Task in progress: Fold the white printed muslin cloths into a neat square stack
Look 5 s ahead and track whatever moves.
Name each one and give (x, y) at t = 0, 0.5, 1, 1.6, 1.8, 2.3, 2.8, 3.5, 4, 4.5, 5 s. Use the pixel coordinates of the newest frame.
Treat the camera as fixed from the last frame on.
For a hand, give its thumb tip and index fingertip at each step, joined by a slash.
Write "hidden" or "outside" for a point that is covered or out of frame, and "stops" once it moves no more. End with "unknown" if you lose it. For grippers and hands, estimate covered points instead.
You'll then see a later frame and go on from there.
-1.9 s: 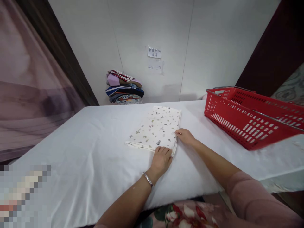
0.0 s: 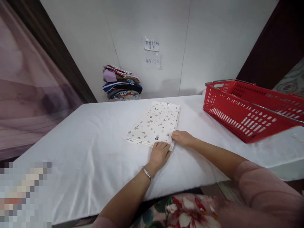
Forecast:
left hand: (170, 151)/(172, 148) (170, 152)/(172, 147) (159, 150)/(160, 142) (137, 144)/(138, 144) (141, 144)/(143, 144) (149, 143)/(151, 142) (150, 145)/(153, 143) (150, 143)/(152, 140) (154, 146)/(157, 145) (155, 145)/(156, 146) (155, 148)/(156, 149)
right hand: (175, 139)/(172, 140) (176, 142)/(171, 140) (171, 152)/(167, 149) (170, 152)/(166, 149) (168, 152)/(165, 148) (162, 144)/(162, 149) (161, 147)/(160, 148) (162, 143)/(161, 145) stops

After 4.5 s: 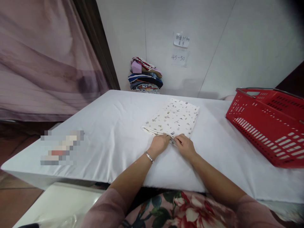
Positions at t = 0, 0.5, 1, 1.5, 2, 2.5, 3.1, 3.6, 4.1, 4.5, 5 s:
left hand: (168, 140)/(169, 141) (168, 142)/(169, 143) (168, 141)/(169, 142) (169, 140)/(171, 140) (169, 140)/(171, 140) (169, 140)/(171, 141) (169, 141)/(171, 141) (172, 143)/(175, 143) (180, 146)/(183, 146) (179, 147)/(181, 147) (178, 146)/(180, 147)
right hand: (176, 139)/(174, 141) (176, 139)/(174, 141) (174, 144)/(172, 143) (177, 144)/(173, 138) (180, 146)/(177, 143) (179, 146)/(176, 143) (179, 145)/(178, 146) (180, 147)/(178, 147) (187, 147)/(184, 140) (187, 144)/(183, 143) (186, 150)/(181, 147)

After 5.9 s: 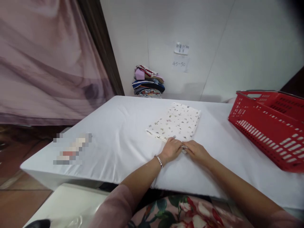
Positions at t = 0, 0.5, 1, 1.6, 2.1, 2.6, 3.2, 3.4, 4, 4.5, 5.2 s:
left hand: (182, 148)/(182, 148) (168, 142)/(169, 142) (146, 133)/(146, 129) (148, 129)/(150, 129) (147, 132)/(150, 129) (147, 131)/(152, 129) (150, 132)/(149, 134) (150, 133)/(153, 131) (153, 133)/(156, 132) (153, 134)/(156, 135) (158, 136)/(158, 137)
right hand: (186, 149)/(181, 144) (186, 149)/(182, 145) (185, 149)/(181, 144) (185, 144)/(183, 142) stops

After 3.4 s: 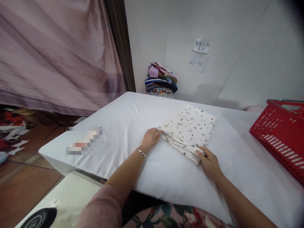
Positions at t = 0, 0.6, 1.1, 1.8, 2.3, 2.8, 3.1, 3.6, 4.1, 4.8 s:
left hand: (159, 135)/(163, 133) (162, 136)/(166, 135) (163, 137)/(165, 138) (167, 139)/(167, 141) (168, 140)/(167, 141) (166, 140)/(166, 143) (168, 141)/(169, 142) (168, 140)/(169, 140) (169, 140)/(171, 140) (158, 135)/(162, 130)
right hand: (198, 152)/(196, 149) (197, 152)/(196, 149) (197, 153)/(195, 149) (197, 153)/(195, 149) (196, 155)/(194, 151) (191, 155)/(187, 151) (188, 151)/(185, 149) (184, 148)/(181, 145) (180, 146)/(177, 144) (174, 141)/(174, 140)

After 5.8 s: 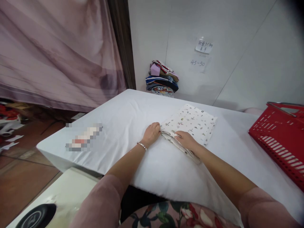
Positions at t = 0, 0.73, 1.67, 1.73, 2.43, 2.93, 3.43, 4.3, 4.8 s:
white printed muslin cloth: (190, 129) (190, 129) (190, 129) (189, 128) (189, 129) (187, 128) (177, 129) (173, 132) (174, 132)
left hand: (160, 131)/(160, 130) (162, 132)/(163, 132) (157, 132)/(161, 130) (157, 131)/(161, 130) (156, 131)/(159, 129) (156, 128)/(156, 128) (143, 122)/(143, 120) (145, 124)/(143, 124) (145, 124)/(143, 123)
right hand: (175, 136)/(175, 139) (175, 138)/(172, 134) (180, 145)/(173, 138) (181, 146)/(174, 139) (198, 156)/(190, 150) (196, 164)/(190, 153) (176, 159)/(171, 153) (210, 120)/(209, 119) (204, 118)/(205, 117)

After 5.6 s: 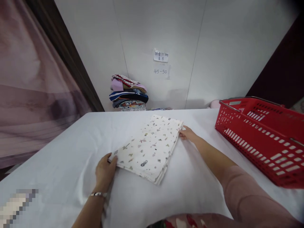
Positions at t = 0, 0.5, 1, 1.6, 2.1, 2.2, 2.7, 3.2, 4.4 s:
left hand: (115, 156)/(111, 154) (167, 153)/(165, 151) (173, 150)/(169, 151) (171, 149)/(169, 151) (172, 150)/(169, 152) (171, 150)/(169, 152) (169, 149)/(168, 151) stops
right hand: (178, 130)/(183, 126) (176, 146)/(176, 146) (175, 146)/(176, 147) (174, 146)/(175, 147) (174, 146)/(174, 147) (175, 146)/(175, 147) (173, 146)/(175, 149) stops

